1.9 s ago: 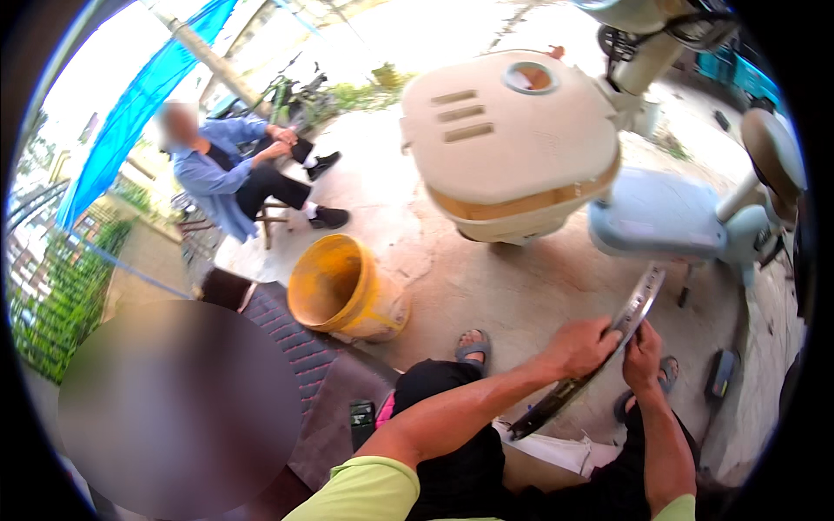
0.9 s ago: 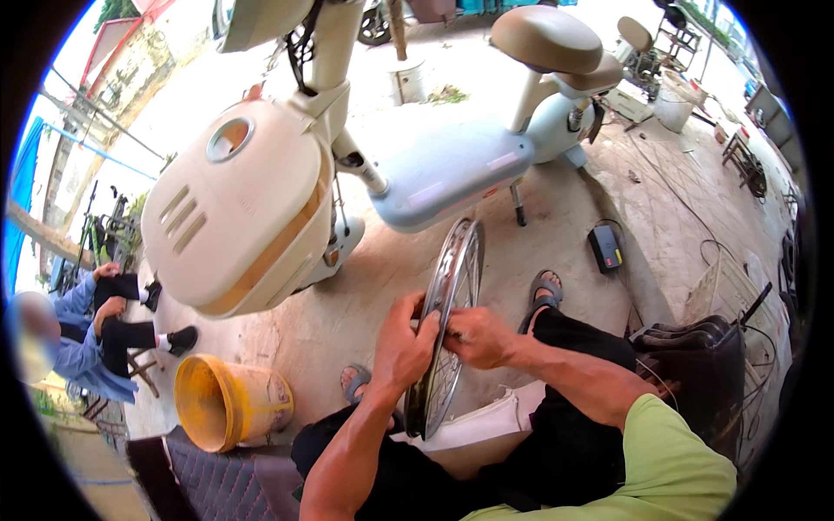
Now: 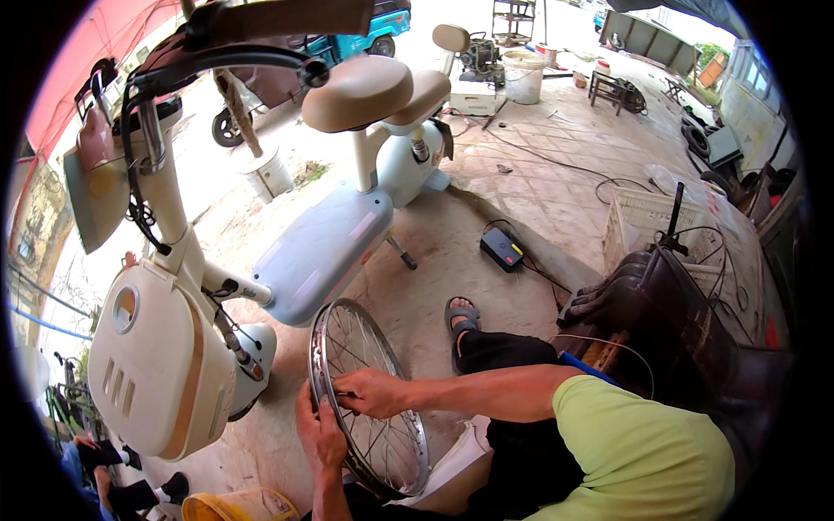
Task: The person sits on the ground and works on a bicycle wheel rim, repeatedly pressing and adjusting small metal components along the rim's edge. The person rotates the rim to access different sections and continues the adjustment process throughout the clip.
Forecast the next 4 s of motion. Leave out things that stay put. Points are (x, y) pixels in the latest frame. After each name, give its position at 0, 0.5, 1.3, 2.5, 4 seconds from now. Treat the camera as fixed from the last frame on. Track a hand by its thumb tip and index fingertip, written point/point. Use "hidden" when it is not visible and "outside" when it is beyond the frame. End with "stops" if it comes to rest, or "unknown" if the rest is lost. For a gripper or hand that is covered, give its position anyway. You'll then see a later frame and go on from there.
small spoke wrench: (345, 393) (340, 395) (345, 394) (362, 355) (366, 363)
left hand: (322, 400)/(311, 380) (319, 401)/(308, 381) (324, 400)/(315, 384) (342, 393)/(329, 377) (341, 395)/(333, 380)
right hand: (339, 403)/(333, 398) (331, 402)/(325, 394) (335, 400)/(329, 390) (354, 365)/(353, 360) (352, 364)/(349, 370)

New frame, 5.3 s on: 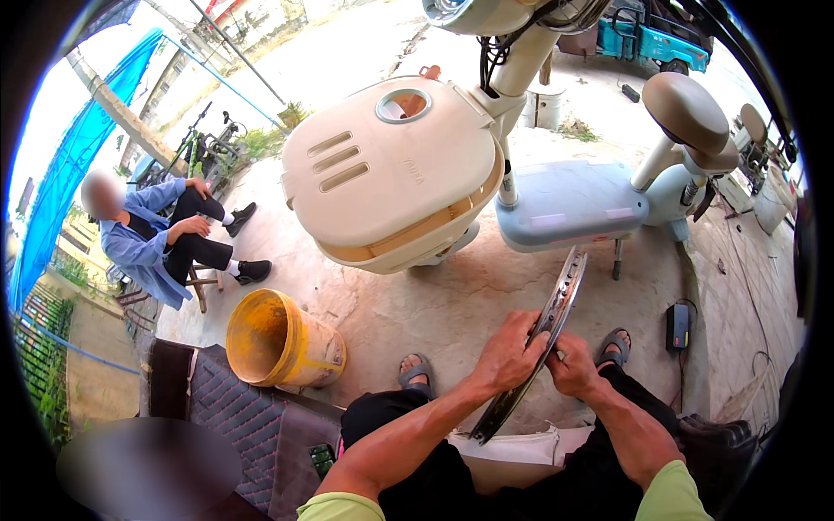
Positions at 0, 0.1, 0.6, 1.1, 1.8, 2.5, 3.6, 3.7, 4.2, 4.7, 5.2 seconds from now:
small spoke wrench: (558, 353) (554, 354) (552, 352) (553, 349) (569, 336) (548, 323) (533, 324) (534, 326) (557, 303) (555, 305) (552, 308)
left hand: (542, 336)/(540, 317) (540, 334)/(537, 318) (538, 329)/(536, 315) (537, 332)/(535, 316) (540, 335)/(541, 319) (524, 330)/(525, 303) (514, 325)/(516, 301) (514, 326)/(515, 302) (519, 327)/(521, 305) (517, 332)/(519, 312) (519, 332)/(523, 314)
right hand: (541, 352)/(536, 343) (539, 354)/(535, 345) (537, 352)/(533, 343) (536, 351)/(534, 345) (554, 335)/(555, 328) (535, 322)/(528, 309) (524, 322)/(523, 308) (526, 324)/(525, 311) (551, 305)/(553, 296) (544, 304)/(539, 301) (542, 304)/(540, 300)

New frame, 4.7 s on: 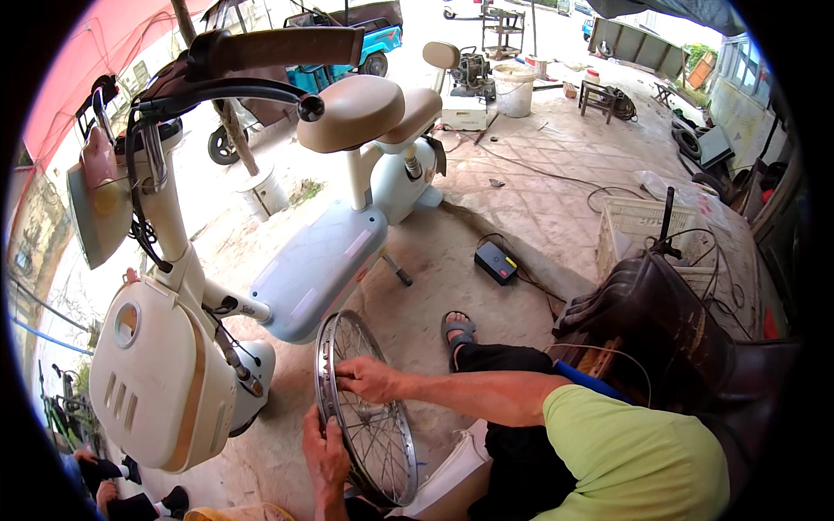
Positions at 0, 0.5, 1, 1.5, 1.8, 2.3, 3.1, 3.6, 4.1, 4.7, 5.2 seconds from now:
spoked metal wheel rim: (366, 410) (365, 410) (363, 415) (364, 417) (360, 418) (353, 427) (356, 430) stops
small spoke wrench: (344, 375) (345, 378) (342, 388) (344, 392) (348, 389) (356, 389) (355, 385) (352, 361) (353, 368) (356, 366) (361, 364)
right hand: (333, 384)/(331, 383) (333, 384)/(332, 380) (334, 393)/(328, 393) (332, 397)/(333, 393) (338, 395)/(333, 393) (346, 393)/(339, 390) (349, 398)/(342, 387) (342, 368)/(344, 364) (337, 371)/(334, 379) (343, 368)/(342, 378) (345, 366)/(345, 375)

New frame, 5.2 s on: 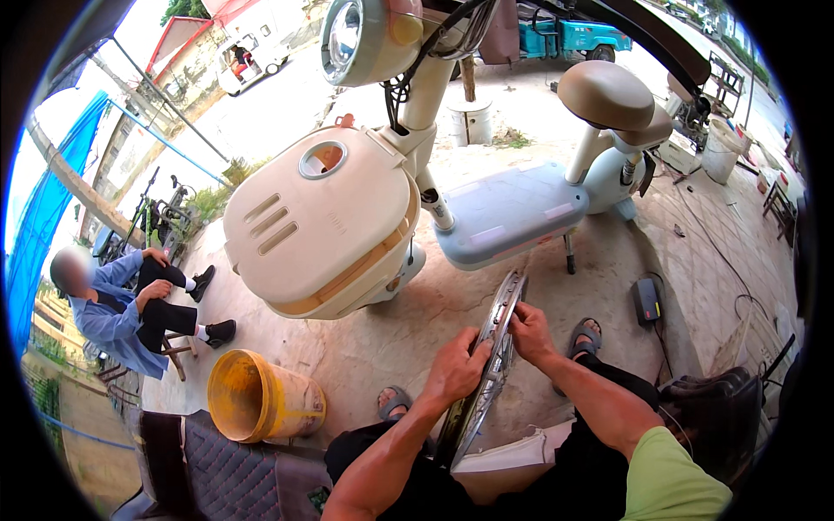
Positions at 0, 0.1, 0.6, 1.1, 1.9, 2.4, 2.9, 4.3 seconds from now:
spoked metal wheel rim: (485, 370) (484, 369) (483, 372) (481, 371) (479, 372) (485, 372) (493, 356) (494, 354)
small spoke wrench: (517, 315) (516, 314) (516, 315) (516, 315) hidden hidden hidden (503, 361)
left hand: (488, 342)/(482, 337) (487, 342)/(482, 338) (488, 343)/(483, 337) (487, 341)/(482, 339) (489, 342)/(483, 338) (492, 349)/(484, 352) (483, 351)/(475, 359) (481, 336)/(480, 324)
right hand: (504, 309)/(497, 316) (503, 310)/(496, 316) (503, 309)/(500, 316) (503, 310)/(496, 315) (506, 306)/(502, 313) (508, 327)/(503, 332) (492, 342)/(487, 338) (488, 366)/(482, 356)

